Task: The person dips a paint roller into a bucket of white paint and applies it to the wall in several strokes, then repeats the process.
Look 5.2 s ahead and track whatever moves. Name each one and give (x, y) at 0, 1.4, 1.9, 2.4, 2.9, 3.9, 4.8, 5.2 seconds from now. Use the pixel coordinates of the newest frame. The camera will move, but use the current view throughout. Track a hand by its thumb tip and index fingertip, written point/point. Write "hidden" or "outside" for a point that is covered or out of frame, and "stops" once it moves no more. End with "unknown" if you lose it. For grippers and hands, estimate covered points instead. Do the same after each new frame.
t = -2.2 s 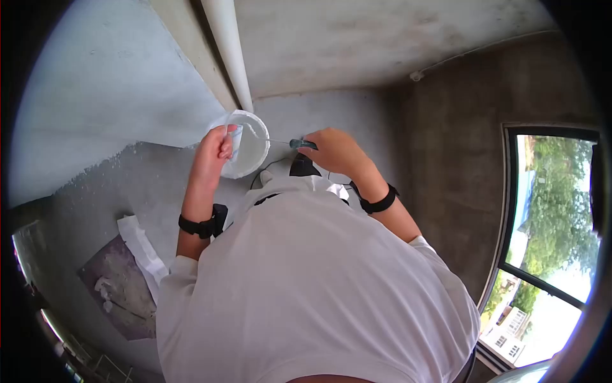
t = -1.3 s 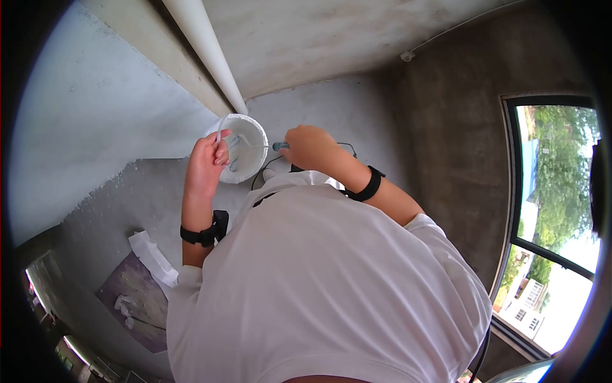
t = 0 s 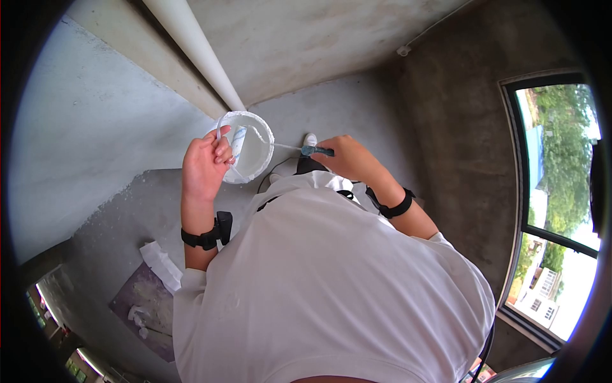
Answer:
paint roller with blue handle: (277, 145) (272, 152) (272, 153) (268, 157) (269, 157) (272, 152) (269, 150) (265, 152)
left hand: (207, 138)/(229, 130) (218, 142)/(236, 137) stops
right hand: (317, 156)/(323, 156) (298, 170)/(302, 170) (296, 167)/(300, 167) (291, 174)/(294, 173) (291, 171)/(296, 173) (294, 168)/(296, 165) (290, 168)/(293, 166) (288, 168)/(292, 167)

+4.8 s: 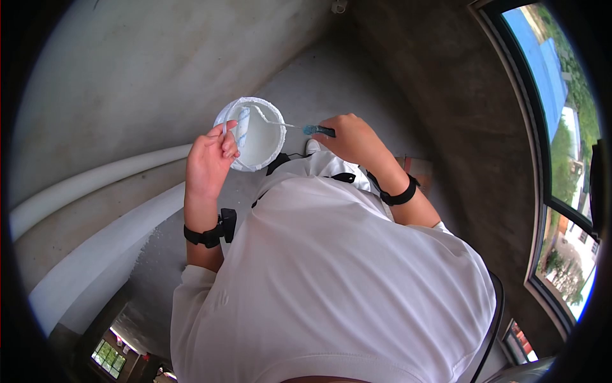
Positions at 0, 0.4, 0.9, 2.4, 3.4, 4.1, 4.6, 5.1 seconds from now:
paint roller with blue handle: (283, 124) (280, 129) (279, 124) (278, 131) (281, 124) (281, 131) (292, 120) (292, 141)
right hand: (319, 139)/(323, 136) (317, 140)/(322, 137) (316, 138)/(320, 133) (318, 137)/(319, 133) (318, 135)/(323, 133) (317, 139)/(318, 132) (333, 136)/(333, 127) (333, 145)/(333, 137)

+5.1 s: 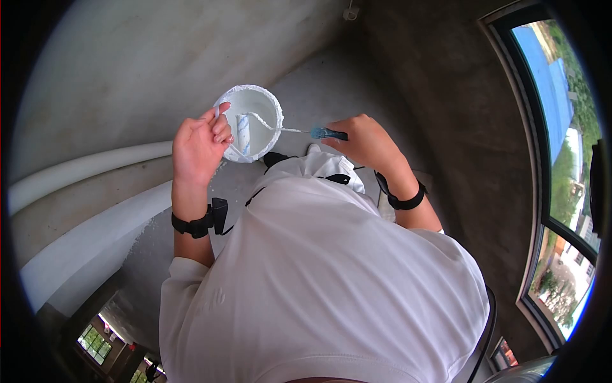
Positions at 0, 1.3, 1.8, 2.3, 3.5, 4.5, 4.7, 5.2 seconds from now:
white paint bucket: (249, 124) (243, 127) (225, 145) (206, 161) (220, 124) (218, 125) (224, 127) (226, 120)
paint roller with blue handle: (287, 130) (298, 109) (310, 31) hidden hidden hidden hidden hidden
left hand: (200, 119)/(229, 107) (198, 117)/(224, 108) (195, 134)/(212, 124) (187, 144)/(200, 138) (207, 107)/(212, 117) (203, 102)/(208, 112) (206, 104)/(218, 101) (214, 98)/(218, 108)
right hand: (329, 137)/(330, 130) (353, 124)/(350, 111) (386, 67)/(383, 54) unknown

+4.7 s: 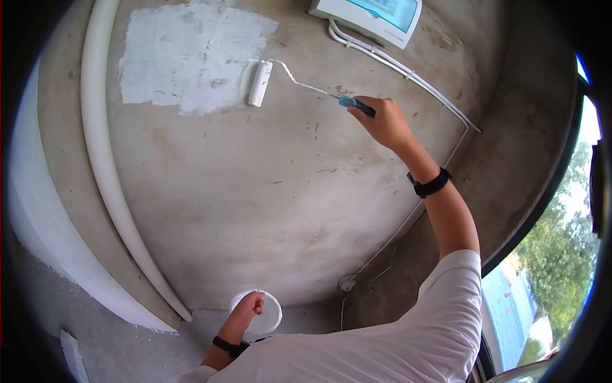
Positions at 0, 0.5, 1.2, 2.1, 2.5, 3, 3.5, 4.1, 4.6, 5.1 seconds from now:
white paint bucket: (260, 312) (264, 309) (288, 313) (307, 312) (299, 310) (260, 309) (235, 307) (256, 307) (275, 304) (284, 307)
paint roller with blue handle: (305, 85) (326, 93) (357, 105) (385, 119) (383, 121) (308, 87) (277, 80) (310, 88) (339, 99) (366, 111)
left hand: (260, 293)/(266, 297) (267, 294)/(264, 300) (289, 297)/(288, 303) (306, 296)/(306, 300) (298, 293)/(296, 298) (261, 292)/(257, 300) (240, 290)/(235, 298) (257, 289)/(252, 296) (274, 290)/(270, 297) (282, 290)/(284, 294)
right hand: (353, 110)/(354, 103) (371, 120)/(373, 113) (396, 132)/(396, 125) (417, 145)/(418, 140) (419, 147)/(420, 141) (353, 114)/(356, 107) (323, 103)/(327, 96) (354, 113)/(358, 106) (379, 124)/(382, 120) (401, 137)/(403, 132)

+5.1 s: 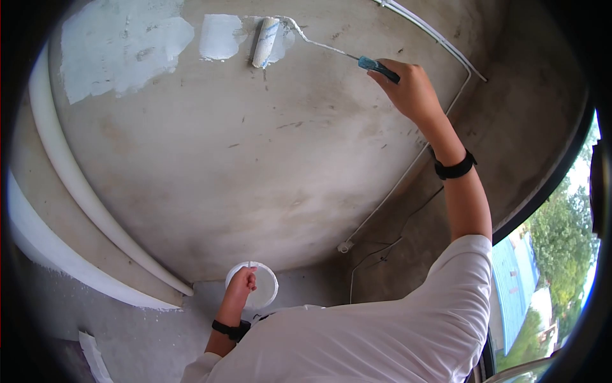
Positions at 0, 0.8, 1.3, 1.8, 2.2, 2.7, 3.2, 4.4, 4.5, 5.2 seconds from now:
white paint bucket: (255, 286) (229, 292) (200, 296) (186, 302) (190, 297) (211, 300) (230, 297) (200, 299) (195, 300) (183, 305)
paint roller with blue handle: (319, 44) (332, 58) (210, 39) (180, 48) (199, 46) (244, 47) (295, 53) (293, 53) (279, 50) (201, 38)
left hand: (252, 268)/(254, 273) (223, 274)/(228, 276) (197, 282)/(203, 282) (182, 286)/(189, 287) (188, 283)/(192, 286) (207, 283)/(211, 286) (224, 281)/(231, 282) (195, 282)/(204, 284) (191, 284)/(200, 286) (181, 289)/(186, 291)
right hand: (373, 75)/(377, 69) (383, 93)/(387, 85) (267, 62)/(282, 54) (227, 64)/(245, 58) (251, 66)/(264, 55) (300, 70)/(311, 65) (352, 85)/(361, 82) (345, 86)/(369, 91) (331, 81)/(360, 88) (246, 62)/(279, 63)

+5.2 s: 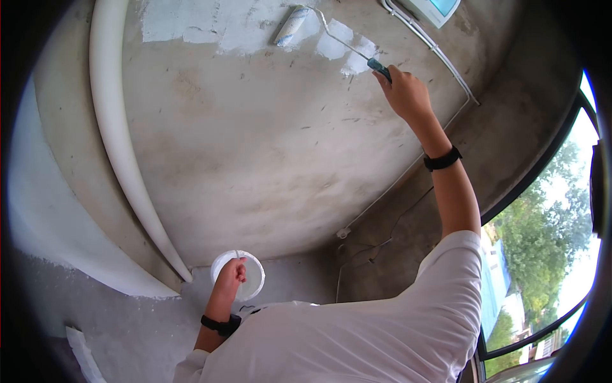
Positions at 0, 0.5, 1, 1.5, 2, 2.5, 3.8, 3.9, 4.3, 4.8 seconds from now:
white paint bucket: (242, 277) (252, 273) (278, 258) (290, 254) (279, 258) (240, 271) (229, 271) (229, 272) (229, 274) (226, 280)
paint roller with blue handle: (337, 39) (351, 49) (381, 71) (392, 86) (355, 102) (336, 88) (315, 84) (314, 88) (310, 97) (322, 69)
left hand: (241, 260)/(245, 262) (252, 254)/(255, 256) (272, 243)/(277, 243) (282, 237)/(288, 239) (272, 243)/(277, 242) (234, 256)/(241, 255) (222, 255)/(229, 256) (222, 255)/(229, 256) (221, 259)/(228, 258) (219, 262)/(227, 262)
right hand: (377, 75)/(392, 82) (387, 83)/(400, 90) (410, 101)/(420, 106) (417, 116)/(425, 120) (361, 145)/(356, 154) (334, 132)/(321, 147) (311, 122)/(296, 133) (310, 125)/(296, 136) (307, 136)/(294, 148) (317, 107)/(303, 117)

